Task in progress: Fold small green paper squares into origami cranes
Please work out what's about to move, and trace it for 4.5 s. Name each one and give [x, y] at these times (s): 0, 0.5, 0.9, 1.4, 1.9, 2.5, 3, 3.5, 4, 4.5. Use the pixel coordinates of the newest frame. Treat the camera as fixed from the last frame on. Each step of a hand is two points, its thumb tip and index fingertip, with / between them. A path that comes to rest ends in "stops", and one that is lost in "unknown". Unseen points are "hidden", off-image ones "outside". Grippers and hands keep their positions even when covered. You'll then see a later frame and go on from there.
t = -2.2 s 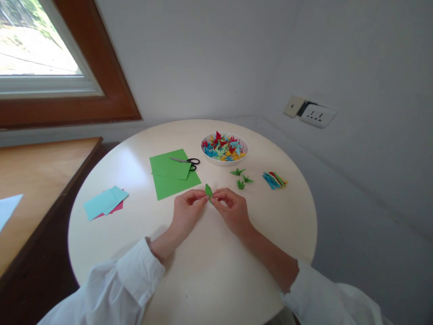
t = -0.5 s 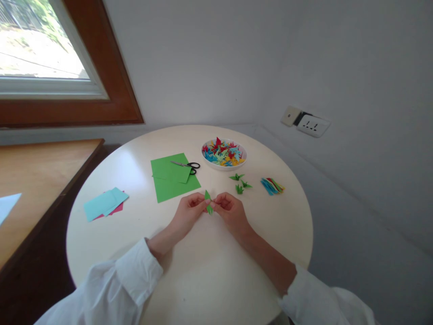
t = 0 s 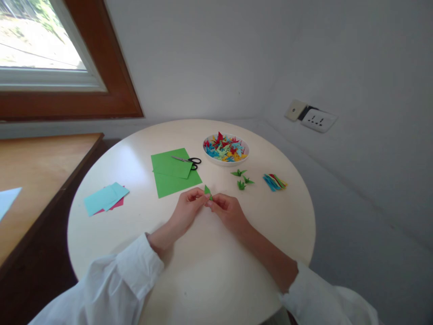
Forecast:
small green origami crane: [208, 193] [208, 199] [208, 196] [205, 194] [198, 192] [208, 197] [209, 199] stops
left hand: [213, 196]/[207, 202] [212, 194]/[205, 200] [198, 182]/[195, 188] [214, 194]/[206, 207] [200, 183]/[196, 190] [213, 201]/[211, 184] [214, 203]/[214, 188] [215, 200]/[208, 199] stops
right hand: [207, 202]/[211, 209] [205, 206]/[206, 214] [206, 205]/[206, 214] [206, 203]/[206, 212] [207, 203]/[207, 211] [211, 197]/[214, 195] [211, 199]/[213, 199] [209, 200]/[212, 198] [212, 203]/[212, 202] [214, 203]/[213, 202]

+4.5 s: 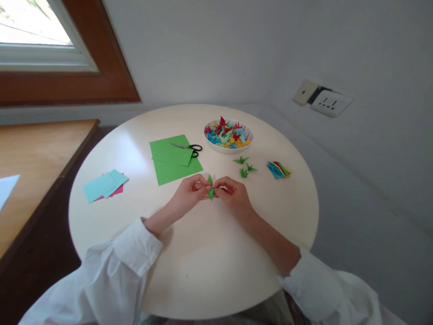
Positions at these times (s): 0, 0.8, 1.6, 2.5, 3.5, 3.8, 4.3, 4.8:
left hand: [217, 187]/[208, 189] [216, 188]/[207, 184] [214, 187]/[212, 187] [213, 185]/[213, 186] [214, 184]/[210, 189] [215, 186]/[208, 187] [213, 185]/[207, 177] [216, 186]/[211, 185]

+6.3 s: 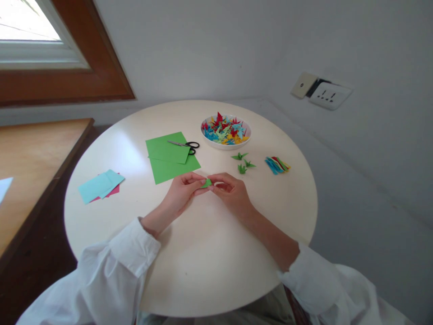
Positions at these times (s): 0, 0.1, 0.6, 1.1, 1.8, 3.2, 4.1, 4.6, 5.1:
right hand: [210, 187]/[207, 180] [210, 187]/[208, 181] [211, 186]/[209, 180] [211, 186]/[209, 181] [211, 182]/[212, 180] [212, 184]/[208, 181] [217, 183]/[211, 184] [212, 182]/[216, 181] [212, 181]/[216, 180]

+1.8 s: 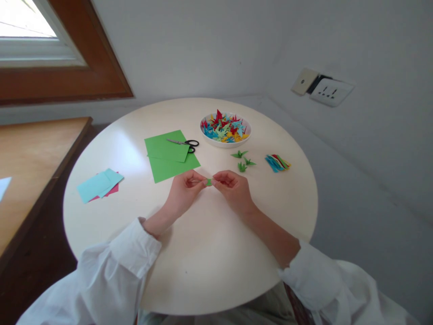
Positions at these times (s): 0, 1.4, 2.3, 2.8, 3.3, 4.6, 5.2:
left hand: [213, 182]/[205, 184] [213, 180]/[208, 177] [214, 181]/[208, 179] [215, 184]/[205, 180] [214, 182]/[208, 184] [212, 183]/[209, 185] [212, 187]/[213, 187]

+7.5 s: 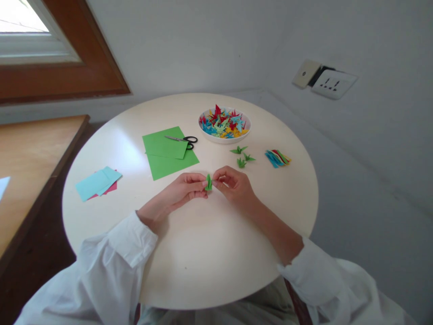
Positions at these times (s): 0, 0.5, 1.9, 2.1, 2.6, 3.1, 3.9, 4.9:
small green origami crane: [209, 184] [209, 182] [207, 178] [206, 177] [207, 178] [205, 175] [203, 170] [208, 173]
left hand: [210, 185]/[210, 188] [211, 182]/[211, 184] [208, 180]/[211, 179] [208, 180]/[210, 179] [208, 181]/[210, 179] [208, 177]/[206, 178] [206, 174]/[205, 170] [203, 177]/[211, 170]

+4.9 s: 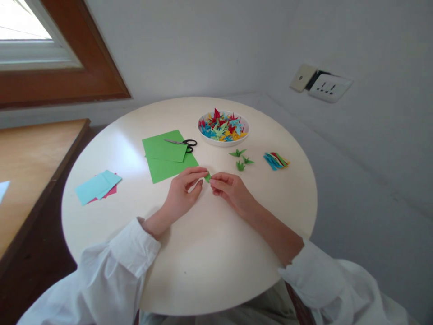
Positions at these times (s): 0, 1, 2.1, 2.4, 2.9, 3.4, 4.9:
small green origami crane: [208, 178] [207, 182] [202, 179] [201, 179] [201, 179] [202, 179] [229, 162]
left hand: [203, 181]/[211, 175] [204, 178]/[209, 179] [198, 171]/[200, 176] [197, 170]/[198, 178] [195, 170]/[193, 179] [196, 171]/[194, 176] [194, 170]/[194, 173]
right hand: [209, 182]/[211, 185] [208, 186]/[209, 187] [205, 186]/[209, 192] [204, 187]/[207, 191] [204, 186]/[209, 192] [207, 184]/[211, 191] [233, 169]/[234, 176]

